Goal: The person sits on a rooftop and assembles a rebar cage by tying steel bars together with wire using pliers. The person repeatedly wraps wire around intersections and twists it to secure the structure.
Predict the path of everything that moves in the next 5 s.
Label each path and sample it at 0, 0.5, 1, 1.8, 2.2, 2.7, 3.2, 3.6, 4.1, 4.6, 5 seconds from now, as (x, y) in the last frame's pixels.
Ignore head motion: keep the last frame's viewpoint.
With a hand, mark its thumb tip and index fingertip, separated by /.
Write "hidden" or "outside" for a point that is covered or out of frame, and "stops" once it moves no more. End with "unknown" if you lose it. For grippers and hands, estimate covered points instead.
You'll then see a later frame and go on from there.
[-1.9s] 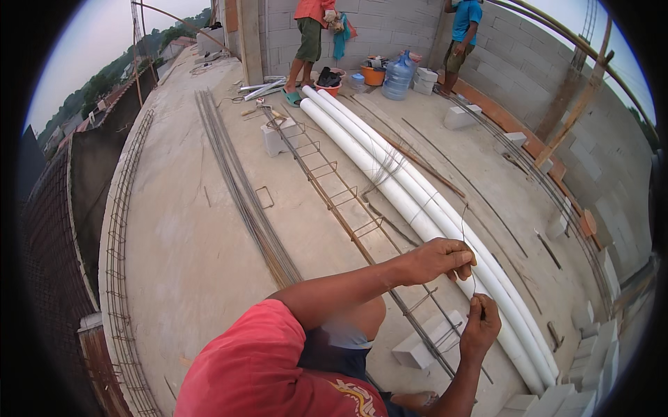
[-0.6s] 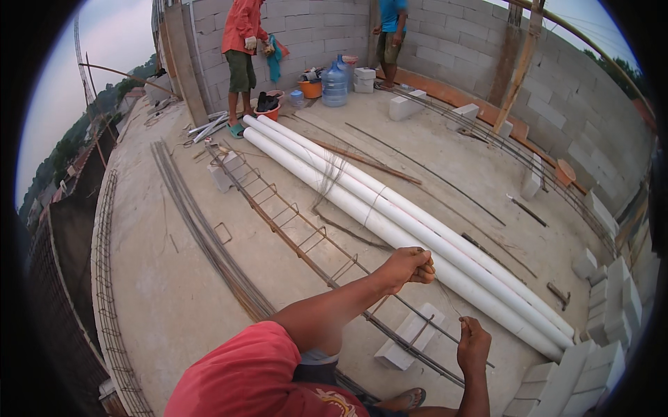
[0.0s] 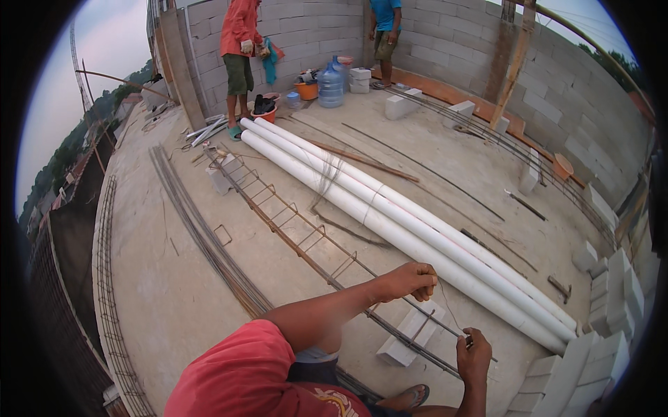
thin tie wire: (448, 302) (452, 318) (452, 326) (482, 341) (484, 352) (526, 372) (527, 373) (526, 373) (503, 347) (393, 371) (410, 359)
long steel rebar rod: (318, 271) (318, 271) (318, 271) (318, 271) (318, 271) (345, 296) (348, 296) stops
left hand: (436, 281)/(434, 286) (449, 301)/(443, 310) (447, 314)/(440, 319) (407, 316)/(405, 309) (397, 338)/(402, 333) (399, 336)/(401, 334) (403, 340)/(403, 336) (408, 343)/(407, 338) stops
right hand: (464, 338)/(465, 334) (457, 344)/(458, 342) (457, 340)/(457, 337) (484, 344)/(483, 342) (487, 357)/(487, 356) (526, 374)/(522, 375) (527, 373)/(523, 374) (525, 375)/(523, 374) (497, 355)/(492, 350) (393, 375)/(389, 372) (403, 368)/(404, 360)

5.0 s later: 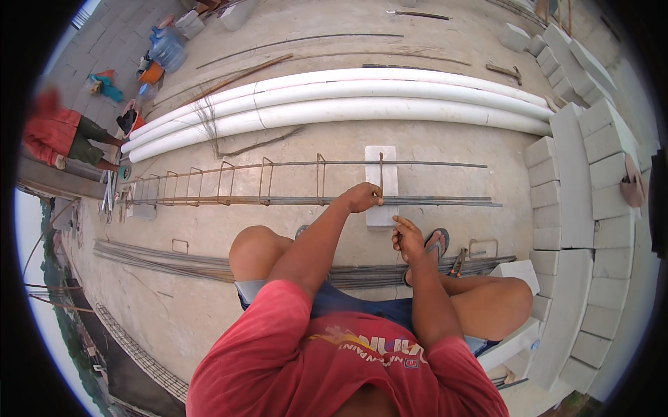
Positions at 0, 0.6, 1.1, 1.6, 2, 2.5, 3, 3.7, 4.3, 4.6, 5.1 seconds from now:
thin tie wire: (398, 216) (383, 205) (387, 202) (388, 197) stops
left hand: (381, 204)/(378, 202) (383, 200)/(381, 187) (388, 194)/(387, 193) (390, 192)/(389, 191) (388, 198)/(390, 197) (389, 198)/(390, 195) (390, 193)/(391, 191) (394, 191)/(394, 193) (387, 201)/(384, 196) (386, 200)/(386, 194) (392, 202)/(388, 197)
right hand: (398, 228)/(393, 220) (386, 205)/(384, 205) (388, 202)/(385, 207) (388, 200)/(386, 208) (389, 199)/(387, 206) (389, 195)/(386, 201) stops

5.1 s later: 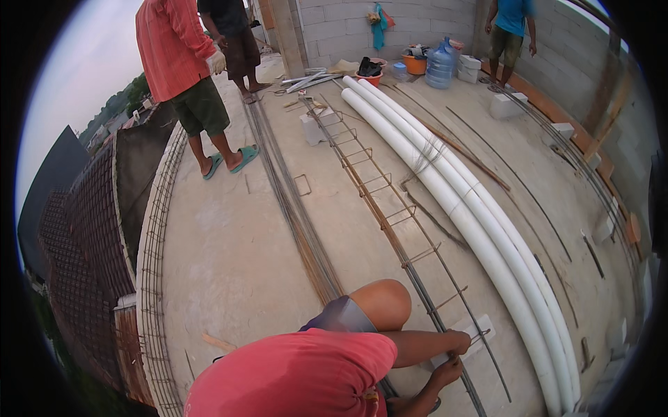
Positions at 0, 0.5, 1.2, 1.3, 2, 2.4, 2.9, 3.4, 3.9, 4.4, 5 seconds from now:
thin tie wire: (458, 354) (457, 356) (457, 355) (457, 356) (457, 359) (455, 357) (459, 358) (455, 358) (447, 357) (429, 358) (432, 361)
left hand: (453, 359)/(454, 353) (452, 357)/(452, 352) (462, 348)/(461, 344) (461, 348)/(461, 345) (458, 356)/(454, 353) (449, 357)/(453, 354) (452, 362)/(453, 357) (451, 359)/(453, 354) (454, 356)/(452, 350) (446, 353)/(441, 350) (443, 353)/(443, 350)
right hand: (457, 356)/(453, 356) (455, 358)/(451, 358) (455, 357)/(453, 357) (455, 357)/(452, 358) (455, 355)/(451, 359) (455, 360)/(458, 361) (464, 360)/(462, 363) (449, 361)/(444, 366) outside outside outside

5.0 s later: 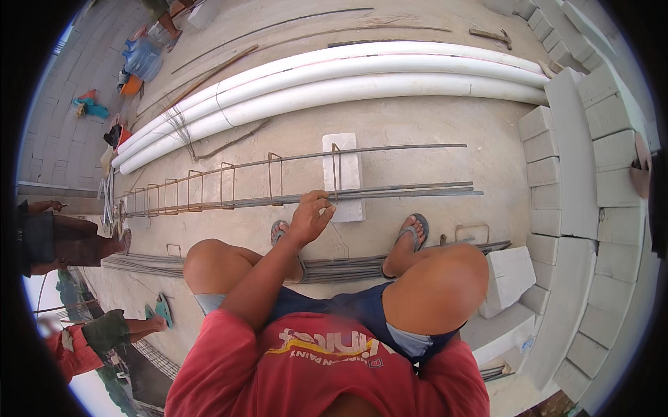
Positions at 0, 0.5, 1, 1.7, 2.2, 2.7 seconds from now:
thin tie wire: (334, 224) (358, 224) (351, 225) (357, 203) (361, 199) (359, 197)
long-handled pliers: hidden (540, 240) (515, 203) (378, 195) (379, 199) (376, 213)
left hand: (331, 209)/(329, 206) (339, 200)/(334, 202) (342, 205)/(343, 207) (357, 209)/(361, 205) (362, 209)/(367, 209) (363, 208)/(365, 209)
right hand: (439, 272)/(435, 266) (526, 256)/(529, 238) (502, 221)/(503, 210) (391, 213)/(393, 205) (387, 218)/(393, 214) (375, 228)/(385, 228)

